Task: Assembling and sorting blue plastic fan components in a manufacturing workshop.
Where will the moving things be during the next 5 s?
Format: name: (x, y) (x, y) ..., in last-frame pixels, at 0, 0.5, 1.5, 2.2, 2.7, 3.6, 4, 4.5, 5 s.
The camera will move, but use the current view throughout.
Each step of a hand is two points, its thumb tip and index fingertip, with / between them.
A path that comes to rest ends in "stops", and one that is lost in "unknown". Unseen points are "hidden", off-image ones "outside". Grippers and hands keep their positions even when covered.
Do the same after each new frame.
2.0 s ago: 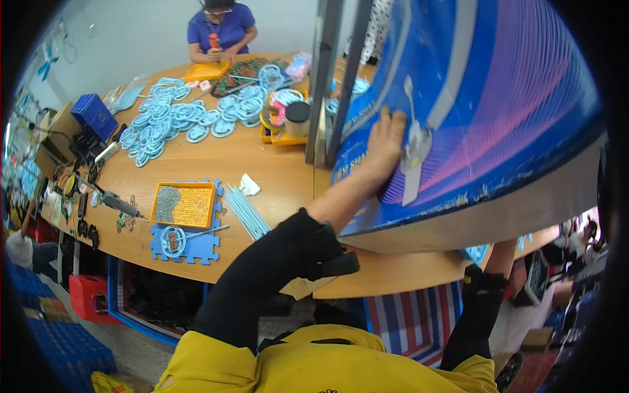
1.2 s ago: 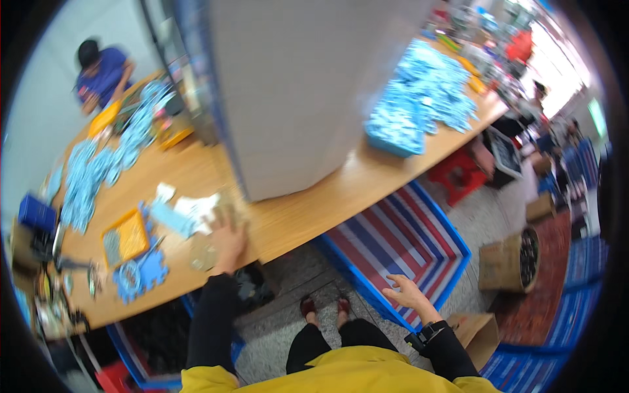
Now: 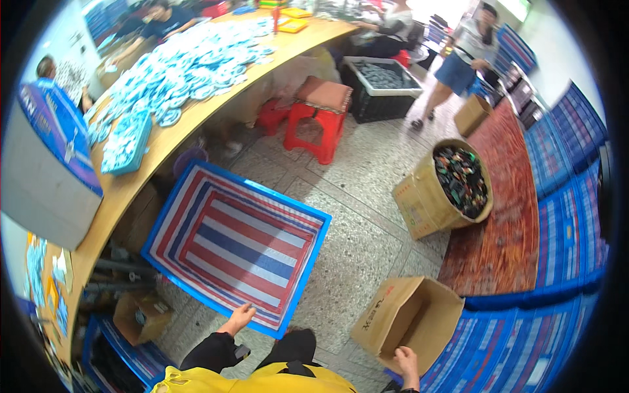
blue crate with striped liner: (239, 248) (169, 74) stops
empty brown cardboard box: (408, 322) hidden hidden hidden (213, 163) stops
left hand: (256, 310)/(251, 303) (276, 245)/(271, 248) (188, 91)/(177, 90) (134, 94)/(124, 103) (144, 85)/(142, 94) (167, 86)/(158, 86) (169, 76)/(158, 85) (175, 84)/(169, 90) (165, 86)/(153, 93)
right hand: (397, 349)/(400, 346) (417, 215)/(418, 214) (231, 60)/(226, 53) (184, 53)/(179, 48) (204, 42)/(197, 39) (209, 55)/(200, 51) (245, 35)/(243, 25) (265, 9)/(270, 2) (266, 33)/(266, 34)

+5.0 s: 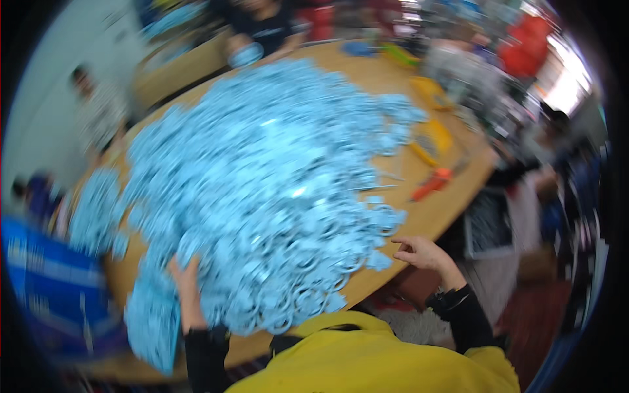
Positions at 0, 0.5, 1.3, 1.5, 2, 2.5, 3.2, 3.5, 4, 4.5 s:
light blue plastic ring with rod: (194, 251) (213, 265) (209, 289) (139, 358) outside (161, 307) (218, 267) (253, 237) hidden hidden
left hand: (194, 260)/(175, 255) (213, 262)/(202, 255) (204, 288)/(202, 273) (139, 356)/(133, 340) outside/(109, 388) (161, 315)/(154, 298) (225, 280)/(199, 262) (230, 285)/(200, 258) (234, 289)/(214, 260) (190, 310)/(146, 247)
right hand: (396, 253)/(394, 239) (230, 253)/(218, 241) (219, 287)/(205, 290) (148, 349)/(135, 356) (105, 377)/(98, 383) (178, 300)/(157, 303) (226, 268)/(226, 252) (261, 232)/(266, 223) (354, 143)/(350, 150) (507, 227)/(499, 196)

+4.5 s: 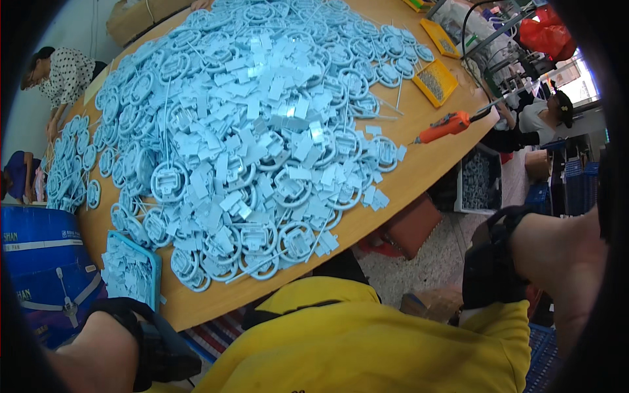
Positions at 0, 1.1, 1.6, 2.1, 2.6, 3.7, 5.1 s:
left hand: (164, 291)/(99, 204) (337, 244)/(321, 219) (341, 193)/(331, 172) (339, 161)/(324, 134) (345, 184)/(334, 169) (379, 159)/(380, 145) unknown
right hand: (526, 198)/(522, 164) (411, 178)/(425, 156) (356, 160)/(360, 134) (376, 156)/(379, 144) (415, 142)/(415, 143) (404, 161)/(402, 129) unknown

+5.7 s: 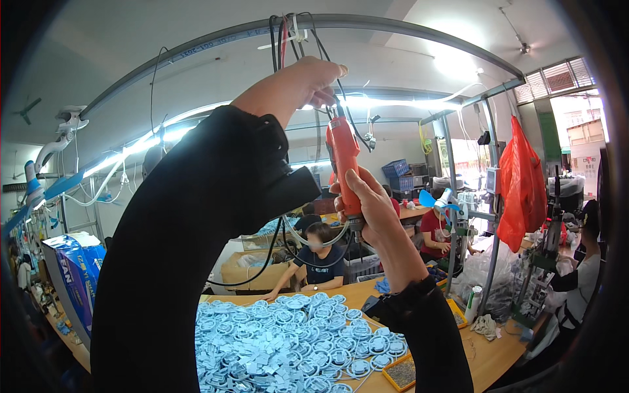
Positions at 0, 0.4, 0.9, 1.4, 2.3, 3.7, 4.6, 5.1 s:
left hand: (346, 68)/(333, 80) (337, 71)/(332, 87) (331, 55)/(335, 73) (330, 58)/(328, 77) (250, 290)/(256, 279) outside outside outside
right hand: (351, 170)/(342, 167) (362, 179)/(351, 171) (343, 173)/(335, 159) (338, 176)/(327, 164) (365, 263)/(364, 260) outside outside outside

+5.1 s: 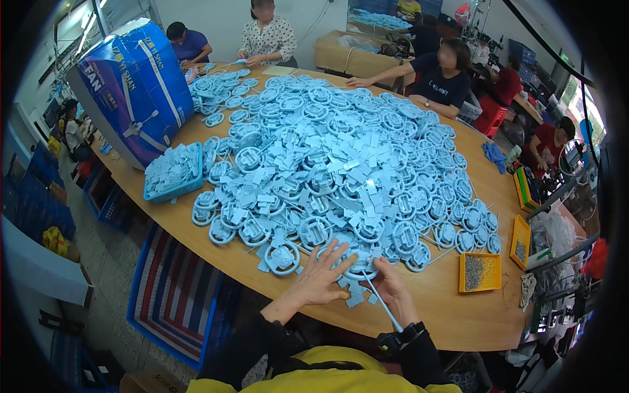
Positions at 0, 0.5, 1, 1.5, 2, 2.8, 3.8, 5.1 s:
light blue plastic ring with rod: (360, 263) (343, 281) (317, 253) (209, 287) (327, 256) (493, 238) hidden hidden
left hand: (342, 281)/(353, 250) (343, 294)/(351, 252) (308, 253)/(308, 237) (215, 286)/(210, 276) (313, 258)/(314, 248) (339, 291)/(337, 281) (405, 242)/(410, 226) (434, 270)/(433, 247)
right hand: (375, 259)/(368, 253) (358, 293)/(351, 289) (470, 249)/(467, 251) (385, 281)/(379, 279) (359, 262)/(352, 257) (483, 242)/(478, 242) (406, 208)/(407, 209) (438, 266)/(434, 262)

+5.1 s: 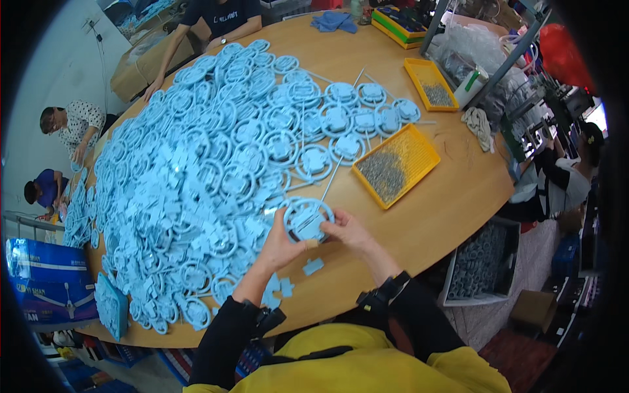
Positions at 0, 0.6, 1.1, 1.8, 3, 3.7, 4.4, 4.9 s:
light blue plastic ring with rod: (309, 220) (329, 199) (323, 197) (323, 198) (332, 183) hidden hidden hidden
yellow tray of screws: (395, 166) (395, 166) (395, 166) (395, 166) (395, 166) (425, 173) (444, 207) (444, 207)
bunch of light blue plastic rings: hidden hidden hidden hidden hidden (344, 96) (359, 93) (294, 106)
left hand: (313, 236)/(297, 207) (335, 203)/(323, 175) (330, 198)/(313, 180) (334, 196)/(313, 176) (340, 179)/(319, 159) (385, 130)/(377, 107) (308, 145)/(304, 117) (317, 182)/(324, 158)
right hand: (319, 224)/(317, 216) (343, 196)/(336, 190) (342, 193)/(333, 188) (335, 191)/(331, 188) (349, 167)/(343, 165) (380, 201)/(376, 177) (354, 115)/(342, 91) (284, 118)/(291, 99)

